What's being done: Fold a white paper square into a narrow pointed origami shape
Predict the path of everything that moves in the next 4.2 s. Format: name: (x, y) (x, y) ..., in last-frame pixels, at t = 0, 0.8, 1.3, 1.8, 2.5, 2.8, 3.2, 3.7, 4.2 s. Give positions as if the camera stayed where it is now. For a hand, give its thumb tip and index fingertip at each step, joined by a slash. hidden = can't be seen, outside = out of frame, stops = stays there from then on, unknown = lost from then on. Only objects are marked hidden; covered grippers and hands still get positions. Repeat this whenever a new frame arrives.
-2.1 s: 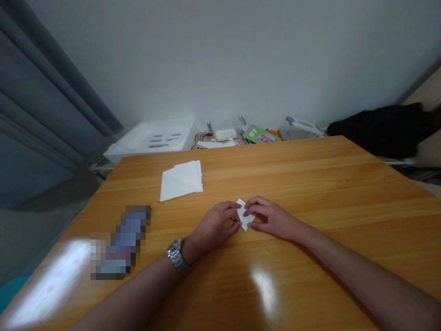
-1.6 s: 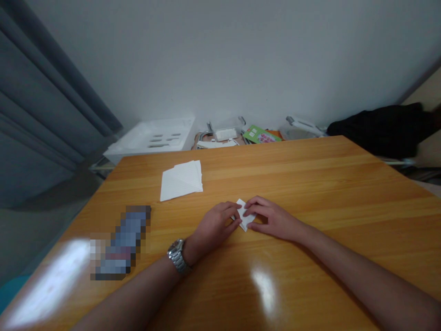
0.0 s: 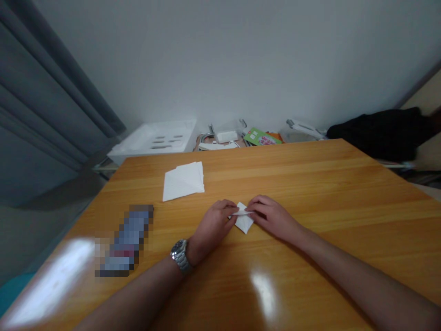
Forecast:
folded white origami paper: (243, 218) (241, 219) (243, 213) (242, 209) (242, 215) (242, 217) (243, 217) (244, 217) (247, 218)
left hand: (236, 216)/(241, 213) (231, 212)/(235, 213) (235, 210)/(235, 209) (238, 203)/(237, 194) (234, 209)/(230, 208) (233, 212)/(230, 211) (238, 214)/(236, 209) (241, 208)/(241, 208) (245, 212)/(246, 211)
right hand: (250, 214)/(246, 214) (247, 210)/(247, 214) (248, 211)/(250, 212) (246, 210)/(246, 204) (248, 214)/(244, 206) (247, 219)/(242, 206) (248, 218)/(241, 206) (246, 213)/(244, 210) (251, 211)/(247, 208)

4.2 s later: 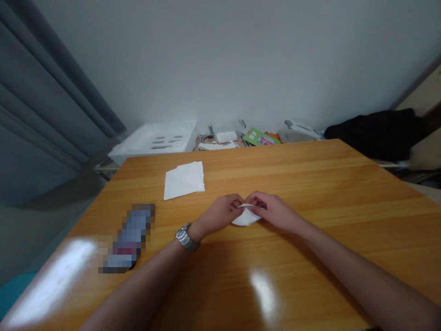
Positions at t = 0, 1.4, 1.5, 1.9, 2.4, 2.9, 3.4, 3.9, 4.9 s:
folded white origami paper: (246, 215) (249, 216) (248, 217) (248, 217) (248, 219) (248, 217) (249, 222) (248, 227) (246, 226)

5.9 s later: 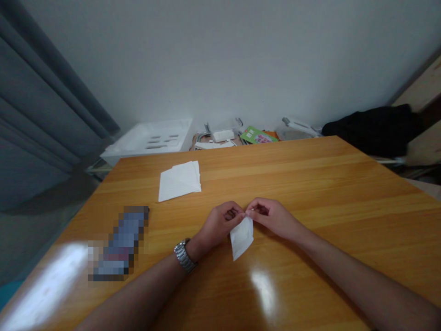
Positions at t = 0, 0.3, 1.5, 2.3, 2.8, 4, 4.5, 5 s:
folded white origami paper: (242, 235) (242, 236) (243, 214) (246, 221) stops
left hand: (246, 215)/(243, 218) (245, 216)/(244, 217) (239, 210)/(239, 203) (244, 213)/(244, 210) (245, 214)/(243, 206) (234, 203)/(235, 202) (233, 202)/(234, 198) (237, 204)/(236, 205)

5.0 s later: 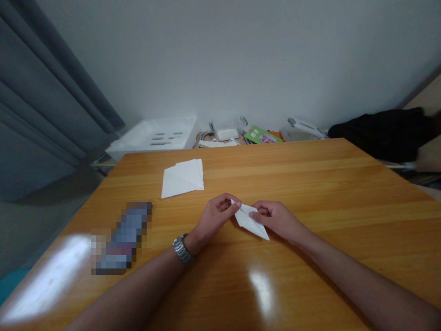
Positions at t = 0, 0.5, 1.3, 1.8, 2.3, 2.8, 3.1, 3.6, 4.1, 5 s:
left hand: (240, 204)/(239, 204) (241, 204)/(241, 207) (234, 199)/(241, 205) (240, 203)/(239, 207) (236, 202)/(240, 206) (242, 207)/(241, 209) (240, 208)/(241, 208) (246, 214)/(246, 215) (247, 214)/(245, 216) (245, 210)/(243, 213)
right hand: (249, 215)/(250, 218) (248, 216)/(250, 218) (249, 216)/(250, 218) (250, 215)/(251, 218) (250, 216)/(251, 218) (250, 216)/(249, 216) (251, 211)/(251, 213) (250, 214)/(250, 220) (250, 213)/(250, 220) (255, 206)/(255, 212)

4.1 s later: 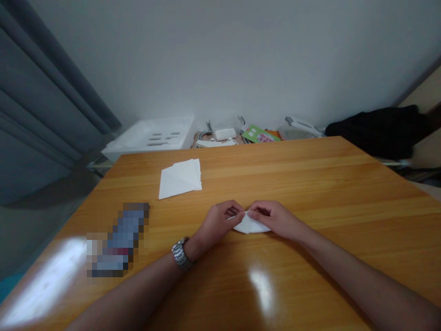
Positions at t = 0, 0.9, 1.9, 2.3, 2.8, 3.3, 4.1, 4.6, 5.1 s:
folded white origami paper: (249, 222) (250, 214) (248, 223) (246, 216) (250, 220) (251, 221) (246, 204) (247, 204) (240, 211)
left hand: (245, 213)/(243, 216) (244, 209)/(241, 212) (246, 212)/(245, 212) (241, 207)/(238, 211) (243, 216)/(247, 212) (246, 224)/(251, 222) (242, 220)/(246, 210) (240, 214)/(241, 212) (237, 209)/(238, 201)
right hand: (249, 213)/(248, 219) (253, 205)/(253, 211) (253, 211)/(250, 213) (255, 201)/(254, 203) (257, 202)/(255, 206) (258, 201)/(255, 204) (254, 210)/(250, 208) (255, 210)/(252, 212) (250, 215)/(247, 219)

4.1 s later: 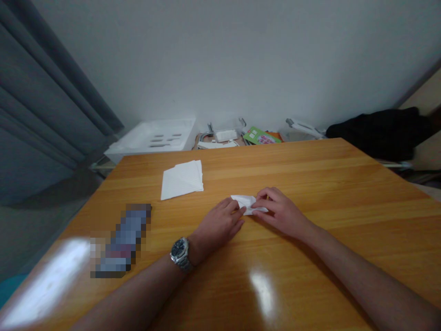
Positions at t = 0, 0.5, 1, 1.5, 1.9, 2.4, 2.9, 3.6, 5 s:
folded white origami paper: (247, 205) (248, 205) (241, 213) (246, 214) (246, 218) (246, 219) (246, 219) stops
left hand: (243, 221)/(247, 211) (242, 215)/(242, 213) (238, 211)/(239, 202) (239, 211)/(240, 211) (241, 212)/(242, 213) (242, 212)/(242, 214) (240, 211)/(241, 213) (241, 213)/(240, 210) (247, 225)/(246, 211)
right hand: (255, 212)/(251, 210) (256, 211)/(254, 213) (251, 217)/(249, 220) (250, 213)/(247, 207) (248, 210)/(247, 211) stops

